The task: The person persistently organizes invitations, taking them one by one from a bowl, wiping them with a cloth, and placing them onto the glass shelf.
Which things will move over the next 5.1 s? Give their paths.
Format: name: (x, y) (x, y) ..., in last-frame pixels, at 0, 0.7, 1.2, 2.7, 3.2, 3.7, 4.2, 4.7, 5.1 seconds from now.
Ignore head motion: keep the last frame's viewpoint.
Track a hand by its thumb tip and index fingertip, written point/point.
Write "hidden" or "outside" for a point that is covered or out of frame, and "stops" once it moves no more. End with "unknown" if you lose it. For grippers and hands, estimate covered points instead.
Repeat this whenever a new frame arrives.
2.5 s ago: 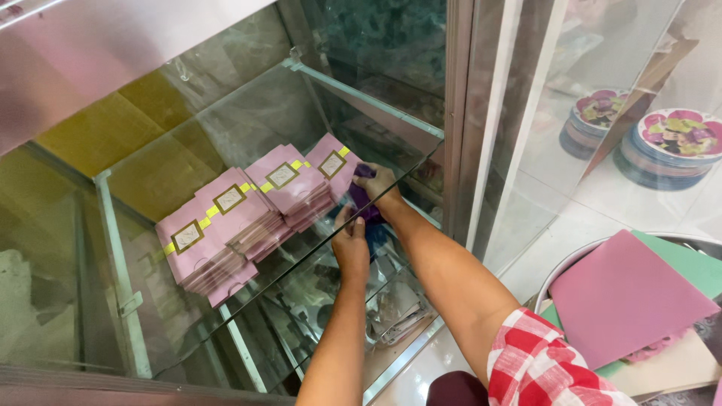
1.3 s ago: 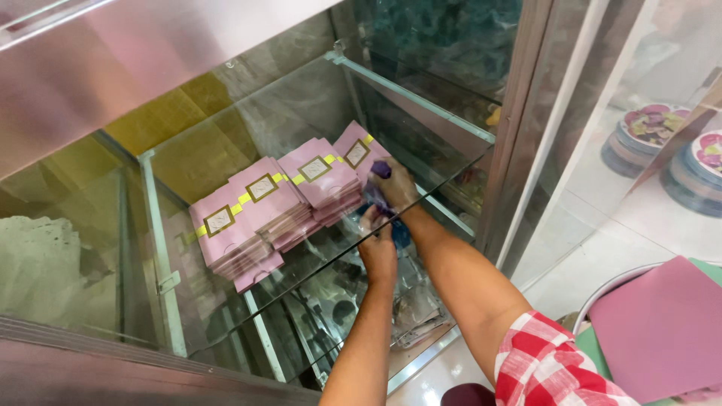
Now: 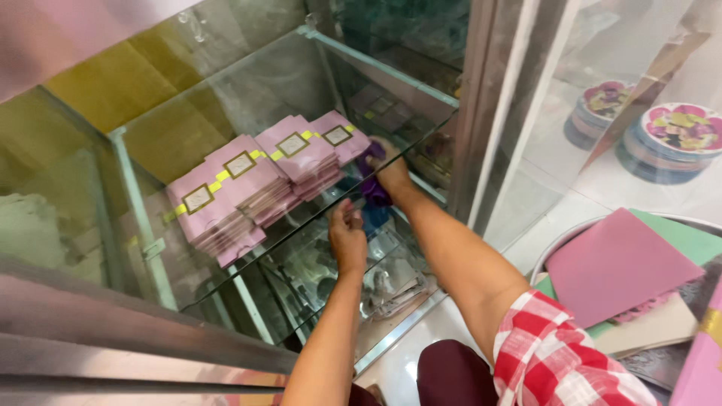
purple cloth: (372, 175) (346, 177) (340, 173) outside outside outside outside (517, 387) (481, 355)
pink invitation with gold band: (708, 344) (708, 344) (708, 344) (708, 344) outside (710, 390) (558, 327) (461, 335) (431, 337)
left hand: (357, 209)/(347, 196) (328, 204)/(328, 193) (346, 196)/(341, 184) (604, 390)/(608, 364) outside outside outside/(479, 386) outside/(409, 394) outside/(384, 394)
right hand: (354, 154)/(359, 129) (333, 178)/(313, 146) (333, 165)/(306, 142) outside outside outside outside (507, 400)/(498, 379) (490, 362)/(461, 346)

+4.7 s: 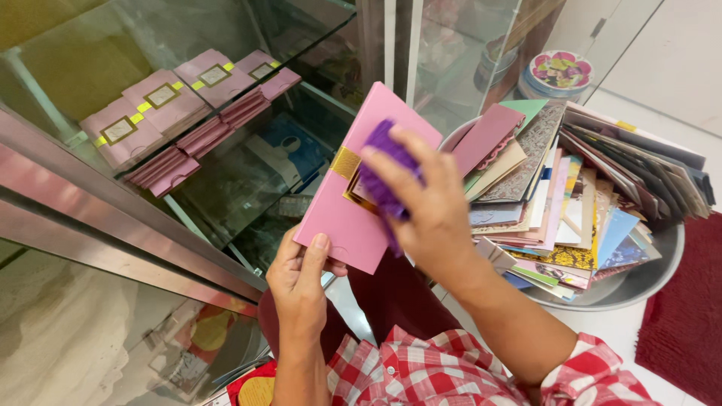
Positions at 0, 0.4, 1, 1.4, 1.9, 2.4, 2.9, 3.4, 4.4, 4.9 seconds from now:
purple cloth: (389, 175) (366, 164) (314, 210) (335, 174) (344, 181) (316, 252) (359, 185) (319, 186) (340, 145) (322, 126)
pink invitation with gold band: (363, 180) (341, 192) (344, 188) (332, 204) (322, 201) (318, 193) (331, 198) (334, 203) (295, 106) (287, 91)
left hand: (321, 245)/(326, 230) (306, 254)/(309, 240) (298, 253)/(302, 240) (297, 256)/(302, 246) (281, 258)/(288, 253) (275, 255)/(279, 247) (290, 256)/(294, 248) (294, 255)/(297, 247) (293, 150)/(286, 147) (296, 130)/(291, 129)
right hand: (389, 197)/(371, 160) (378, 177)/(347, 148) (332, 233)/(291, 211) (347, 192)/(314, 170) (354, 195)/(326, 169) (337, 270)/(297, 255) (366, 208)/(339, 177) (337, 207)/(300, 182) (335, 135)/(351, 119) (320, 115)/(340, 103)

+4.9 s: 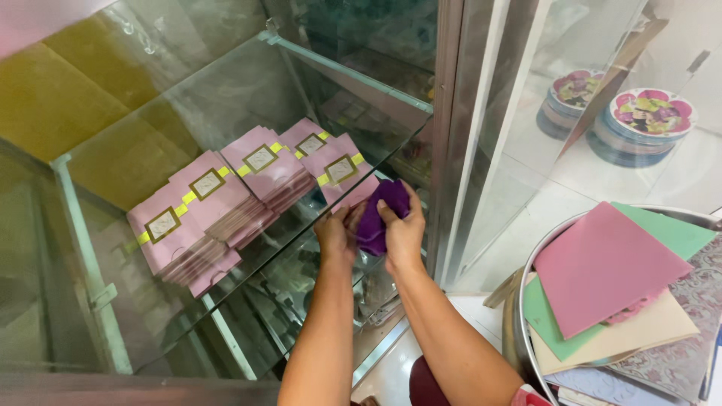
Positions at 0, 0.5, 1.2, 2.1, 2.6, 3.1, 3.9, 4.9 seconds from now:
purple cloth: (381, 214) (371, 190) (348, 163) (340, 168) (339, 168) (338, 157) (343, 176) (361, 341)
pink invitation with gold band: (341, 170) (337, 157) (321, 143) (319, 142) (315, 143) (313, 135) (306, 141) hidden
left hand: (348, 208)/(342, 205) (348, 189)/(346, 186) (339, 191)/(330, 181) (337, 185)/(321, 175) (350, 192)/(323, 174) (351, 191)/(324, 177) (351, 203)/(335, 187) outside
right hand: (379, 204)/(402, 186) (365, 179)/(386, 162) (339, 155)/(359, 131) (327, 159)/(340, 146) (331, 161)/(338, 156) (324, 151)/(337, 139) (334, 163)/(347, 136) (354, 342)/(351, 315)

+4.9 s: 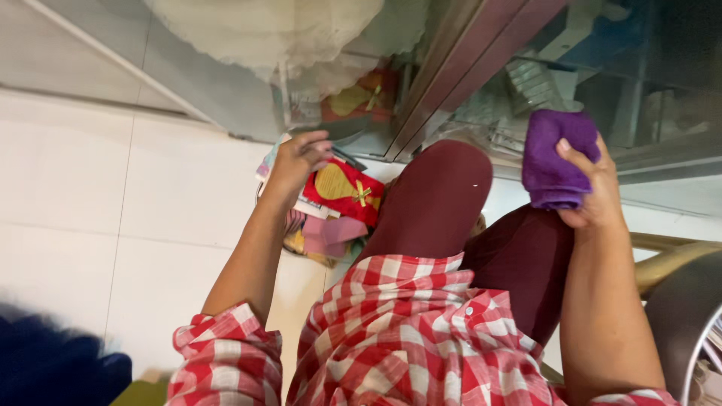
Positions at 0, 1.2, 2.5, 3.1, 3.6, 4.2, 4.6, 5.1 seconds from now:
purple cloth: (558, 158) (555, 160) (552, 164) (558, 162) (570, 182) (655, 371) outside outside
stack of pink invitations: hidden hidden hidden (263, 217) (288, 259) outside outside outside
left hand: (324, 158)/(329, 143) (306, 211)/(272, 201) (294, 210)/(274, 194) (268, 236)/(258, 212) (269, 295)/(258, 242) outside outside outside
right hand: (560, 152)/(574, 130) (557, 154)/(564, 142) (554, 159)/(565, 146) (561, 155)/(569, 141) (575, 175)/(568, 168) (679, 368)/(669, 307) outside outside

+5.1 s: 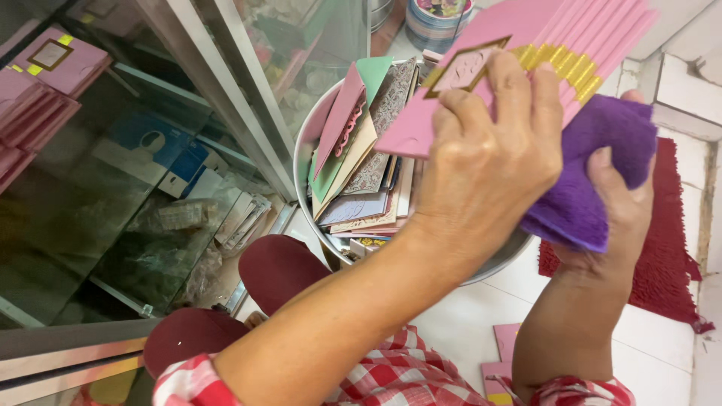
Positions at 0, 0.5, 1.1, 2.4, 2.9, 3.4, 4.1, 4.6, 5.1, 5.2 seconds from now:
purple cloth: (592, 169) (556, 168) (571, 183) (453, 248) (272, 248) (200, 186) (102, 289) (137, 206) (142, 239) (143, 222)
stack of pink invitations: (519, 68) (479, 112) (490, 120) (429, 139) stops
pink invitation with gold band: hidden hidden hidden (363, 185) (195, 194) (123, 249) (146, 228) (153, 247) stops
left hand: (545, 89)/(525, 85) (503, 164)/(513, 131) (447, 216)/(444, 149) (316, 309)/(332, 287) (66, 322)/(95, 255) (103, 329)/(84, 316) (129, 305)/(105, 283) (133, 320)/(103, 298) (139, 317)/(110, 296) (140, 317)/(111, 297)
right hand: (601, 157)/(634, 109) (542, 158)/(567, 110) (568, 174)/(600, 122) (458, 195)/(423, 127) (239, 217)/(275, 152) (177, 186)/(213, 130) (129, 303)/(64, 288) (146, 215)/(101, 182) (153, 246)/(108, 216) (144, 231)/(121, 195)

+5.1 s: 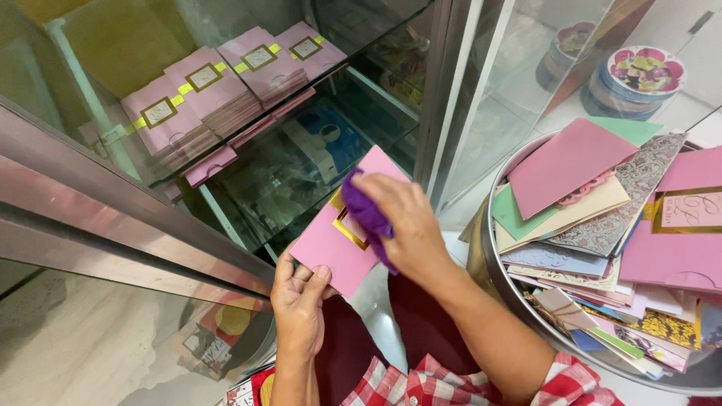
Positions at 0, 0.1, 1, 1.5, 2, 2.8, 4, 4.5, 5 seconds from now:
purple cloth: (368, 214) (375, 201) (356, 212) (380, 174) (393, 165) (388, 112) (362, 60) (350, 63) (339, 68)
pink invitation with gold band: (350, 222) (350, 222) (350, 223) (361, 226) (348, 171) (339, 90) (323, 56) (316, 50) (314, 46)
left hand: (325, 275)/(305, 249) (326, 275)/(305, 249) (328, 269)/(310, 246) (330, 269)/(316, 247) (334, 220)/(314, 208) (345, 124)/(335, 121) (324, 92)/(328, 92) (325, 92)/(327, 80) (332, 93)/(326, 78)
right hand: (368, 223)/(358, 189) (371, 209)/(372, 175) (354, 238)/(351, 200) (377, 196)/(378, 161) (383, 175)/(392, 139) (380, 102)/(389, 96) (349, 60)/(375, 31) (337, 61)/(352, 28) (329, 74)/(337, 47)

